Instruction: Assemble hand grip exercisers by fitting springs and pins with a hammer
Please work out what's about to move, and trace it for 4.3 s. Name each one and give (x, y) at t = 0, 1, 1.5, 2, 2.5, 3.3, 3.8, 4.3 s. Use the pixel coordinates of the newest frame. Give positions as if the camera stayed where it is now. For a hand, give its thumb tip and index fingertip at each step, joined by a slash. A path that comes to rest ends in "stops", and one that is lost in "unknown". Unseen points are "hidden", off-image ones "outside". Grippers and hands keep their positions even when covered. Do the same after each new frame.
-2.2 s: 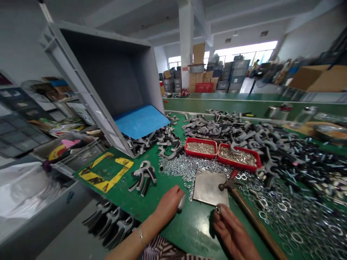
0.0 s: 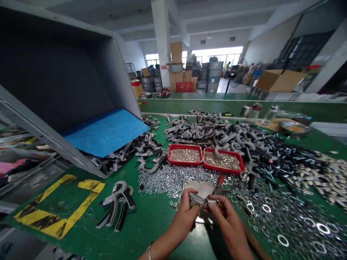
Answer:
grey and black grip handle with spring slot: (196, 201) (192, 190) (197, 197) (194, 196) (200, 196) (198, 200) (196, 202) (193, 207)
steel coil spring: (212, 202) (187, 183) (191, 187) (188, 185) (195, 187) (192, 189) (191, 190) (190, 194)
black-knobbed adjusting screw: hidden hidden hidden hidden hidden (207, 203) (204, 203) (201, 210)
left hand: (199, 206)/(196, 195) (195, 182)/(196, 190) (199, 188)/(198, 188) (198, 186)/(199, 187) (204, 186)/(205, 193) unknown
right hand: (211, 203)/(210, 200) (231, 182)/(229, 186) (205, 194)/(203, 200) (210, 208)/(203, 193) (265, 172)/(266, 172) (209, 209)/(207, 201) (203, 202)/(203, 221) (198, 213)/(201, 223)

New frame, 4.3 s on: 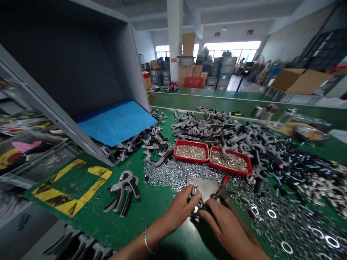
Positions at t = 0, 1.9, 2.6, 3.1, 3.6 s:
wooden-handled claw hammer: (241, 222) (241, 222) (241, 222) (240, 222) (247, 211)
grey and black grip handle with spring slot: (197, 203) (202, 192) (202, 192) (201, 195) (202, 196)
steel coil spring: (194, 191) (209, 190) stops
left hand: (200, 194)/(199, 198) (224, 158)/(225, 160) (213, 171)/(211, 172) (205, 185)/(201, 187) (206, 187)/(202, 188)

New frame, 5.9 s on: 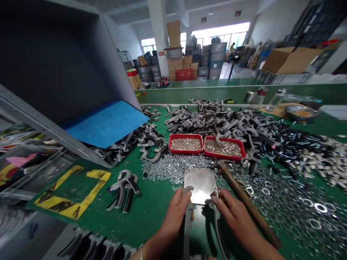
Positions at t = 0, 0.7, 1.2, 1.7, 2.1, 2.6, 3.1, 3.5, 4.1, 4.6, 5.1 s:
wooden-handled claw hammer: (245, 199) (245, 199) (245, 199) (245, 199) (245, 199) (245, 199) (245, 199) (245, 199) (234, 184) (227, 174) (232, 186)
grey and black grip handle with spring slot: (216, 220) (205, 222) (205, 227) (199, 189) (199, 189) (199, 189) (199, 189) (199, 189) (200, 190) (203, 189) (205, 189)
grey and black hooked grip handle: (188, 217) (194, 215) (206, 210) (197, 173) (197, 173) (197, 173) (197, 173) (197, 173) (197, 173) (202, 170) (200, 171)
steel coil spring: (215, 194) (206, 198) (205, 213) (205, 177) stops
left hand: (191, 193)/(192, 200) (196, 196)/(200, 197) (205, 209)/(210, 204) (211, 154)/(211, 155) (214, 146)/(213, 147) (214, 149)/(217, 151) (212, 157)/(215, 158) (194, 171)/(195, 169) (199, 175)/(198, 178) (202, 178)/(201, 180) (201, 191)/(205, 179)
right hand: (212, 198)/(217, 206) (204, 204)/(204, 210) (203, 212)/(193, 205) (219, 149)/(220, 151) (217, 147)/(218, 149) (223, 150)/(224, 153) (215, 154)/(216, 160) (211, 169)/(211, 174) (210, 171)/(208, 175) (228, 178)/(233, 180) (228, 188)/(229, 192)

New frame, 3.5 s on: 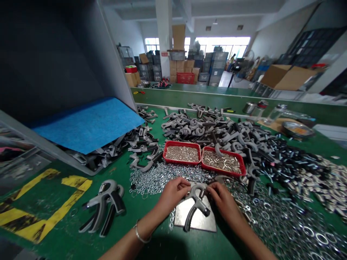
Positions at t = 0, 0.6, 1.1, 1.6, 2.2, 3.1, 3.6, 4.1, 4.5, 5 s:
wooden-handled claw hammer: (223, 181) (225, 187) (226, 192) (233, 211) (247, 230) (250, 233) stops
red-handled screwdriver: hidden hidden hidden (219, 185) (219, 185) (217, 185) (217, 189) (212, 189) (208, 191) (212, 187)
grey and black hooked grip handle: (191, 194) (194, 192) (200, 190) (198, 191) (195, 195) (201, 209) (202, 209) (202, 210) (200, 210) (201, 208)
steel coil spring: (201, 194) (202, 194) (204, 194) (203, 195) (205, 194) (196, 191) (194, 190) stops
left hand: (191, 188)/(191, 186) (196, 193)/(194, 196) (199, 195)/(197, 197) (196, 212)/(202, 197) (197, 208)/(190, 182) (194, 211)/(192, 192) (193, 211)/(191, 193) stops
right hand: (209, 186)/(209, 191) (207, 187)/(205, 192) (226, 197)/(232, 199) (229, 213)/(228, 217) (244, 223)/(239, 231) (223, 181)/(221, 184) (213, 187)/(212, 189) (208, 185)/(208, 188) (200, 189)/(202, 190) (209, 184)/(208, 186)

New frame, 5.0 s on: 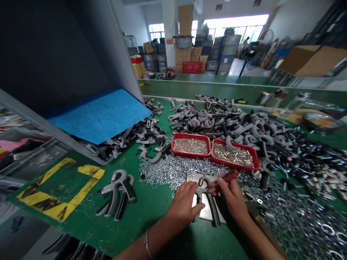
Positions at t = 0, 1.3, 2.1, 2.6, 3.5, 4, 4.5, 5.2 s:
red-handled screwdriver: (223, 180) (242, 183) (233, 179) (229, 177) stops
right hand: (221, 177)/(219, 179) (237, 186)/(226, 190) (200, 147)/(202, 148) (201, 143)/(201, 143) (223, 196)/(224, 199) (221, 197)/(222, 201) (215, 195)/(213, 198) (209, 192)/(206, 194)

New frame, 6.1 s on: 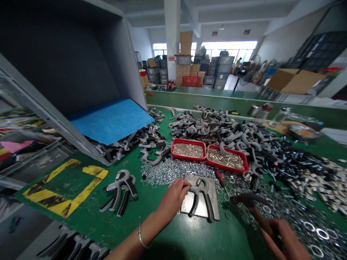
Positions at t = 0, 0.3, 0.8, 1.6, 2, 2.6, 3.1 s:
wooden-handled claw hammer: (264, 222) (237, 200) (217, 188) (242, 194) (241, 196) (246, 196) (252, 174)
grey and black grip handle with spring slot: (196, 197) (195, 196) (195, 196) (193, 196) (193, 196) (188, 202) (194, 192)
left hand: (189, 188)/(192, 189) (188, 186)/(190, 188) (193, 176)/(195, 179) (201, 176)/(201, 179) (202, 176)/(202, 179) (206, 181)/(206, 183) (197, 194)/(197, 184)
right hand: (256, 228)/(252, 221) (229, 208)/(225, 205) (214, 197)/(215, 204) (226, 201)/(220, 203) (226, 204)/(220, 205) (229, 204)/(226, 207) (233, 186)/(232, 193)

